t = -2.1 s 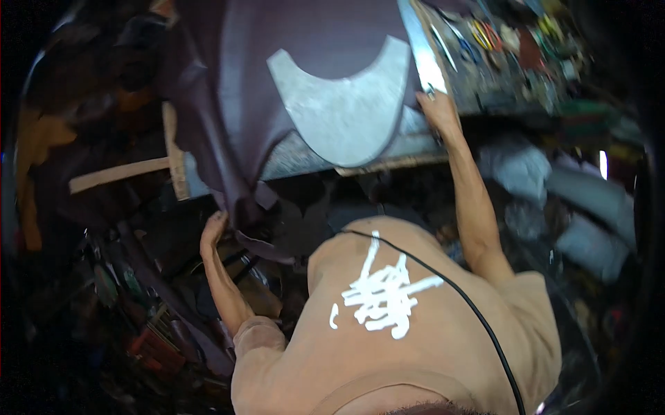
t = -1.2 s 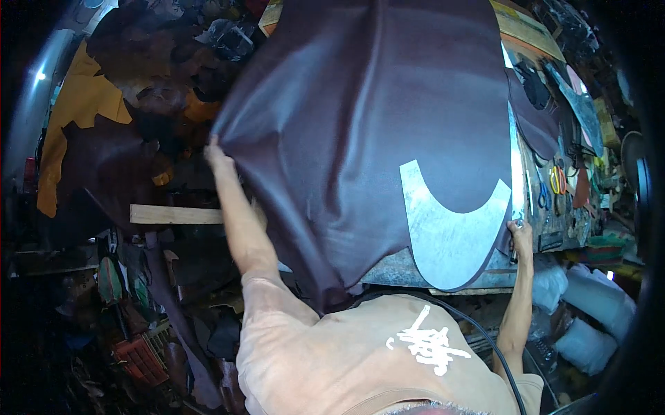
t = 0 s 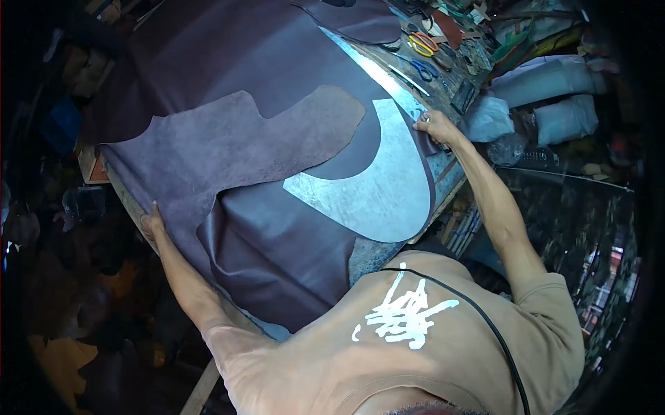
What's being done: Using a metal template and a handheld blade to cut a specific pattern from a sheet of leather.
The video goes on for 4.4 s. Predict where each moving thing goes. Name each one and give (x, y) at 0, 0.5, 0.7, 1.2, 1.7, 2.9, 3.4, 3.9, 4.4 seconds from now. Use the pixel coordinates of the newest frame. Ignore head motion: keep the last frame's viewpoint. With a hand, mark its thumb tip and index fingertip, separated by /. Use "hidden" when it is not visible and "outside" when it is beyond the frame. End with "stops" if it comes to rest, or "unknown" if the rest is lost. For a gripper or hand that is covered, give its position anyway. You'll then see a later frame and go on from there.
dark brown leather sheet: (244, 135) (238, 151) (247, 147) (257, 158) (278, 185) stops
small handheld blade: (424, 118) (416, 112) (418, 110) (405, 141) (411, 120) (407, 120) (389, 96) (398, 102) (392, 100)
left hand: (155, 201)/(148, 218) (139, 218)/(139, 229) (140, 196)/(127, 201) (270, 137)/(250, 125) (315, 222)/(290, 208) (313, 222)/(288, 214) (306, 200)/(270, 179) unknown
right hand: (414, 125)/(422, 129) (407, 119)/(414, 123) (412, 113)/(417, 114) (399, 149)/(407, 125) (404, 130)/(401, 124) (403, 132)/(395, 115) (383, 110)/(378, 92) (391, 112)/(384, 96) (385, 111)/(380, 97)

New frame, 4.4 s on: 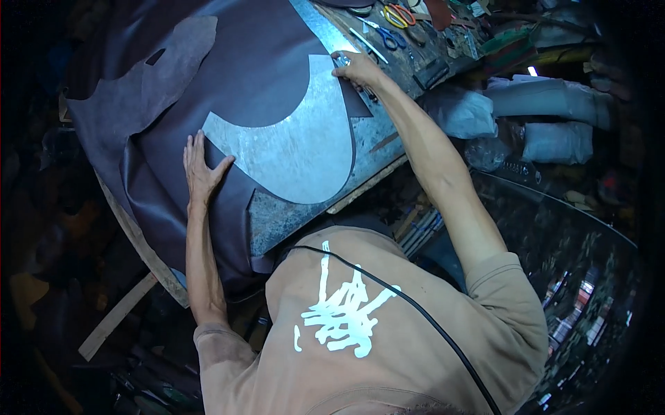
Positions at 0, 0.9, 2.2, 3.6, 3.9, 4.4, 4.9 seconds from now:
U-shaped metal template: (298, 156) (296, 155) (295, 156) (298, 156) (293, 157) (295, 155) (282, 162)
small handheld blade: (342, 61) hidden (340, 60) (342, 63) (339, 62) (341, 59) (313, 103)
right hand: (331, 71)/(331, 58) (331, 67)/(328, 53) (334, 71)/(331, 58) (334, 73)/(333, 58) (332, 73)/(330, 59) (333, 72)/(330, 58) (325, 108)/(305, 97)

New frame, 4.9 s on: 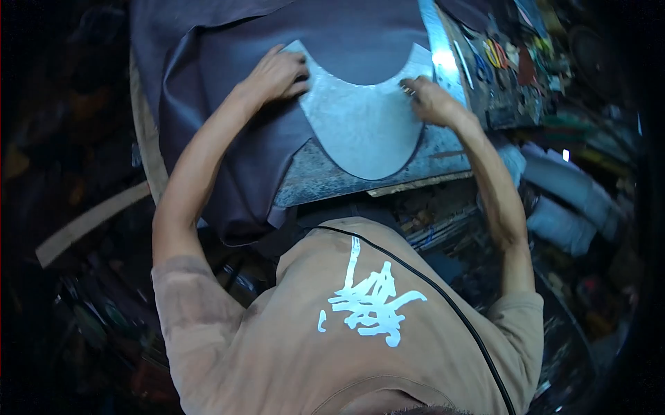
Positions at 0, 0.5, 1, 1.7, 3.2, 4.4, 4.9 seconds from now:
U-shaped metal template: (364, 127) (385, 121) stops
small handheld blade: (408, 90) (306, 59) (302, 57) (304, 63) (327, 153) (365, 176) (380, 175)
left hand: (306, 87)/(302, 76) (345, 0)/(325, 35) (336, 6)/(316, 30) (356, 24)/(332, 28) (333, 127)/(334, 97) (351, 154)/(354, 99) (364, 164)/(366, 115)
right hand: (417, 101)/(403, 81) (306, 65)/(309, 52) (303, 61)/(306, 50) (304, 64)/(309, 61) (341, 166)/(339, 153) (372, 183)/(368, 173) (388, 187)/(380, 175)

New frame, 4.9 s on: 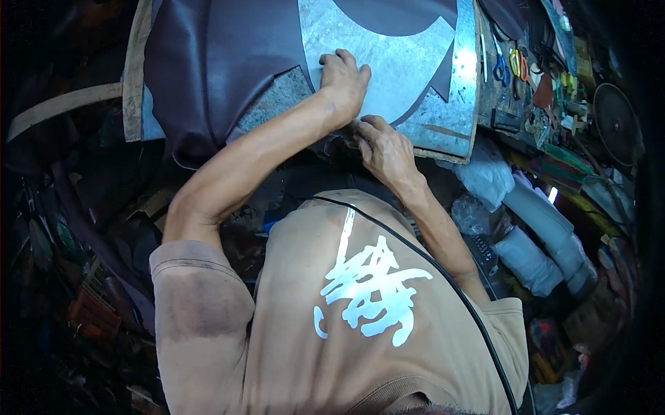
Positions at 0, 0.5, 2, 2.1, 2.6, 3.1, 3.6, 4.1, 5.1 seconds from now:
small handheld blade: (359, 124) (374, 132) (409, 113) (419, 105) outside outside outside outside outside
left hand: (343, 113)/(358, 63) (341, 114)/(356, 66) (372, 120)/(359, 68) (364, 96)/(354, 70) (340, 65)/(325, 12) (334, 50)/(327, 8) (335, 51)/(326, 1) unknown
right hand: (364, 139)/(357, 126) (389, 137)/(380, 127) (424, 113)/(418, 110) (428, 104)/(420, 100) outside outside outside outside outside

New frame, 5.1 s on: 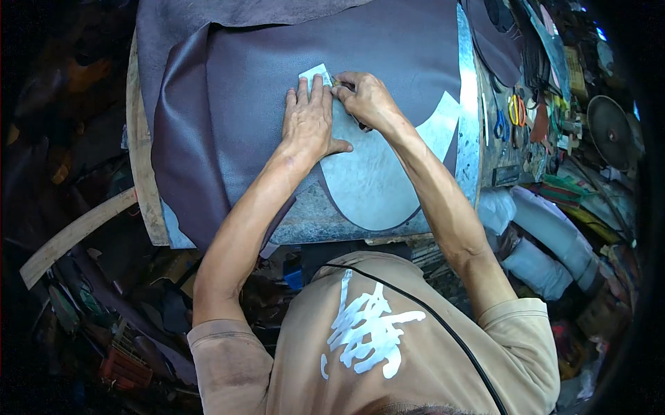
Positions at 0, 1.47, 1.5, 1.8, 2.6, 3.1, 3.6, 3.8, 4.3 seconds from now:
small handheld blade: (337, 83) (395, 133) (396, 134) (410, 128) (438, 90) (442, 79) (450, 100) (447, 100) (456, 109)
left hand: (346, 148)/(325, 86) (393, 191)/(387, 142) (392, 191)/(388, 141) (388, 187)/(393, 136) (380, 191)/(394, 133) (381, 193)/(393, 133) (417, 134)/(421, 120) (408, 141)/(430, 105) (409, 142)/(433, 106)
right hand: (338, 90)/(339, 81) (405, 135)/(393, 127) (409, 134)/(395, 127) (421, 126)/(409, 121) (446, 89)/(435, 85) (447, 75)/(438, 72) (453, 104)/(448, 95) (451, 104)/(446, 94) (460, 113)/(453, 104)

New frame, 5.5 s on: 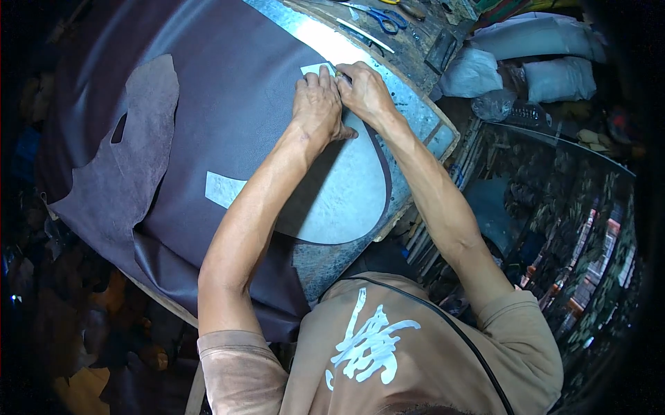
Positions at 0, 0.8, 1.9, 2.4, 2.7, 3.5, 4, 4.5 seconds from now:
small handheld blade: (341, 76) (373, 133) (390, 199) (400, 214) (406, 136) (369, 120) (405, 135) (401, 135)
pointed leather offcut: hidden (376, 121) (376, 121) (376, 121) (376, 121) (365, 124) (386, 108) (381, 105)
left hand: (349, 134)/(331, 78) (348, 132)/(324, 77) (368, 170)/(347, 130) (367, 171)/(346, 129) (369, 166)/(356, 123) (367, 158)/(339, 127) (377, 134)/(373, 117) (376, 132)/(374, 120)
right hand: (339, 78)/(339, 67) (371, 135)/(371, 123) (388, 204)/(391, 191) (400, 217)/(401, 209) (398, 143)/(408, 128) (373, 130)/(375, 119) (416, 143)/(405, 129) (409, 142)/(400, 131)

